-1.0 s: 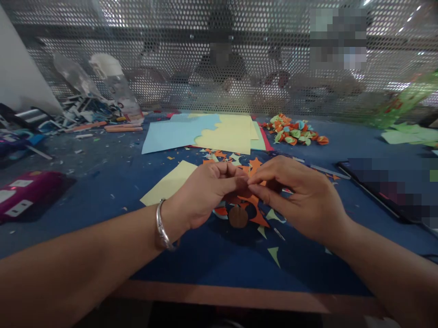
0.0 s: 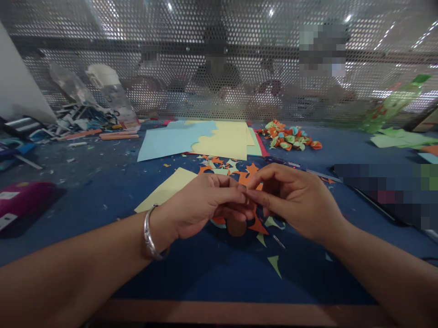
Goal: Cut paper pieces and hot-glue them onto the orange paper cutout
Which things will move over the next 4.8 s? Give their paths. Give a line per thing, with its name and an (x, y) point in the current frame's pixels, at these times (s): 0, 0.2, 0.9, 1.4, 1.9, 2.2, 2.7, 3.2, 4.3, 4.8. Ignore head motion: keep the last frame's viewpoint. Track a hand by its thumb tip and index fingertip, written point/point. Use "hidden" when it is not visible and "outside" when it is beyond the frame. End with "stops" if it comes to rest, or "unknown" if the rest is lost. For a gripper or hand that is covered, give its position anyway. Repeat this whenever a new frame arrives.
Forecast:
small yellow paper strip: hidden (247, 190) (247, 189) (247, 192) (247, 197) (248, 195) (248, 195) (247, 196) (228, 162) (228, 165)
left hand: (253, 198)/(246, 201) (258, 202)/(248, 201) (255, 200)/(245, 202) (251, 206)/(244, 202) (251, 206)/(244, 194) (248, 203)/(243, 189) (250, 204)/(244, 191) (250, 205)/(245, 192) (236, 171)/(227, 160) (235, 174)/(228, 163)
right hand: (246, 193)/(250, 192) (246, 192)/(252, 189) (245, 193)/(248, 187) (246, 195)/(246, 197) (245, 192)/(249, 196) (246, 188)/(252, 194) (246, 186)/(253, 195) (245, 186)/(253, 194) (259, 215)/(269, 222) (295, 234)/(300, 241)

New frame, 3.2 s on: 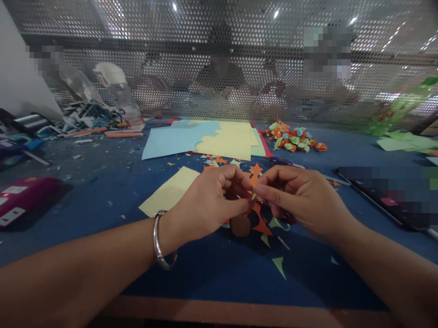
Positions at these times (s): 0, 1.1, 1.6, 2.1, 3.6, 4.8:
small yellow paper strip: (253, 196) (234, 162) (234, 164) (242, 175) (247, 198) (241, 195)
left hand: (256, 205)/(250, 192) (242, 171)/(232, 159) (241, 174)/(234, 162) (250, 183)/(244, 180) (259, 165)/(247, 193) (260, 185)/(250, 194)
right hand: (251, 186)/(259, 194) (264, 216)/(274, 222) (300, 235)/(306, 243) unknown

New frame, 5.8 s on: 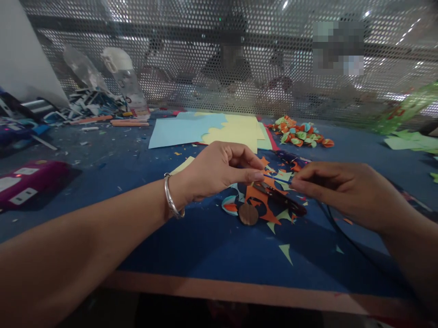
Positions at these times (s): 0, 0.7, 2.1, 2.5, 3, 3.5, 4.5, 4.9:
small yellow paper strip: (254, 183) (257, 182) (253, 190) (255, 186) (253, 191) (250, 188) (252, 189) (249, 193)
thin blue stick: (279, 179) (281, 179) (280, 184) (280, 184) (278, 187) (276, 184) (276, 190) (274, 189)
left hand: (269, 178)/(267, 172) (271, 171)/(268, 165) (268, 181)/(274, 163) (271, 167)/(260, 179) (265, 185)/(265, 180) (263, 186)/(263, 179) (266, 181)/(265, 179) (259, 186)/(261, 177)
right hand: (288, 187)/(292, 192) (290, 185)/(292, 191) (291, 188)/(292, 195) (289, 188)/(292, 196) (290, 191)/(293, 198) (288, 186)/(290, 197) (287, 193)/(292, 201) (284, 195)/(289, 199)

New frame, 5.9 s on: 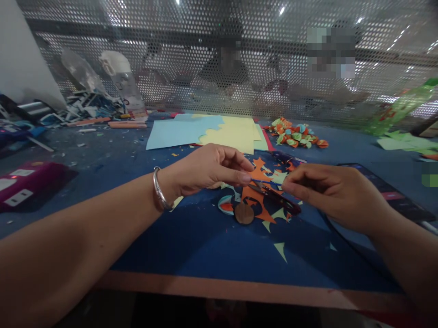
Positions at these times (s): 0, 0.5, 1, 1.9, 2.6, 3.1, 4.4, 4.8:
small yellow paper strip: (243, 176) (242, 168) (240, 161) (245, 171) (255, 170) (257, 173) (257, 178) (255, 179)
thin blue stick: (270, 184) (274, 176) hidden hidden hidden hidden hidden hidden
left hand: (254, 181)/(252, 174) (242, 171)/(243, 157) (242, 161)/(238, 155) (248, 165)/(241, 155) (260, 170)/(247, 164) (259, 175)/(248, 165) (257, 184)/(254, 172) (256, 181)/(251, 170)
right hand: (282, 186)/(285, 194) (284, 181)/(289, 188) (275, 198)/(291, 209) (272, 194)/(278, 204) (264, 171)/(259, 174) (260, 174)/(254, 176) (263, 180)/(258, 181) (262, 181)/(256, 181)

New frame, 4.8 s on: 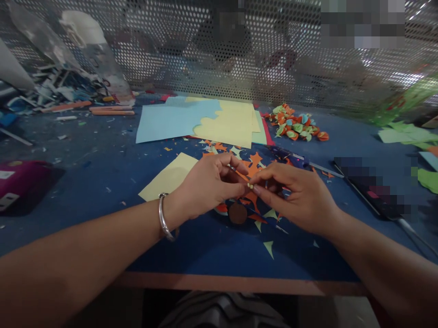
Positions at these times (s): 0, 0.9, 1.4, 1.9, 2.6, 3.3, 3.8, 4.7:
blue and orange layered paper petal: (221, 209) (221, 209) (221, 209) (221, 209) (221, 209) (221, 209) (222, 200) (232, 193)
left hand: (250, 189)/(246, 175) (245, 190)/(246, 172) (246, 192)/(245, 181) (251, 189)/(243, 178) (234, 179)/(233, 177) (228, 174)/(229, 173) (222, 203)/(218, 202) (235, 199)/(233, 194)
right hand: (257, 188)/(251, 188) (257, 188)/(248, 184) (257, 190)/(248, 187) (257, 187)/(251, 186) (258, 187)/(253, 190) stops

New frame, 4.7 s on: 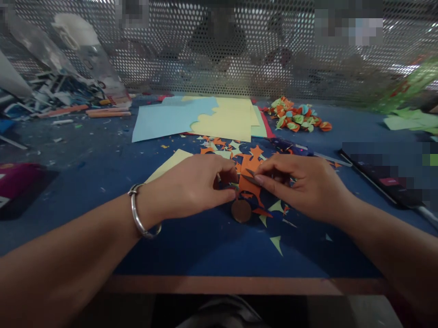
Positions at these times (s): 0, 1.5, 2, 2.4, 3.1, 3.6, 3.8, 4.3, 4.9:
blue and orange layered paper petal: (233, 186) (250, 180) (252, 179) (254, 183) (252, 183) (253, 188) (253, 190) (255, 194) (254, 197)
left hand: (236, 190)/(234, 186) (246, 186)/(245, 178) (249, 186)/(245, 178) (239, 180)/(245, 181) (241, 183)/(249, 182) (246, 198)/(262, 176) (250, 202)/(267, 173) (268, 208)/(267, 172) (256, 177)/(262, 168)
right hand: (259, 178)/(257, 183) (254, 189)/(256, 191) (260, 185)/(257, 189) (263, 184)/(258, 185) (264, 188)/(259, 195) (264, 190)/(258, 196) (263, 190)/(255, 191) (262, 193)/(254, 193) (262, 196)/(256, 198)

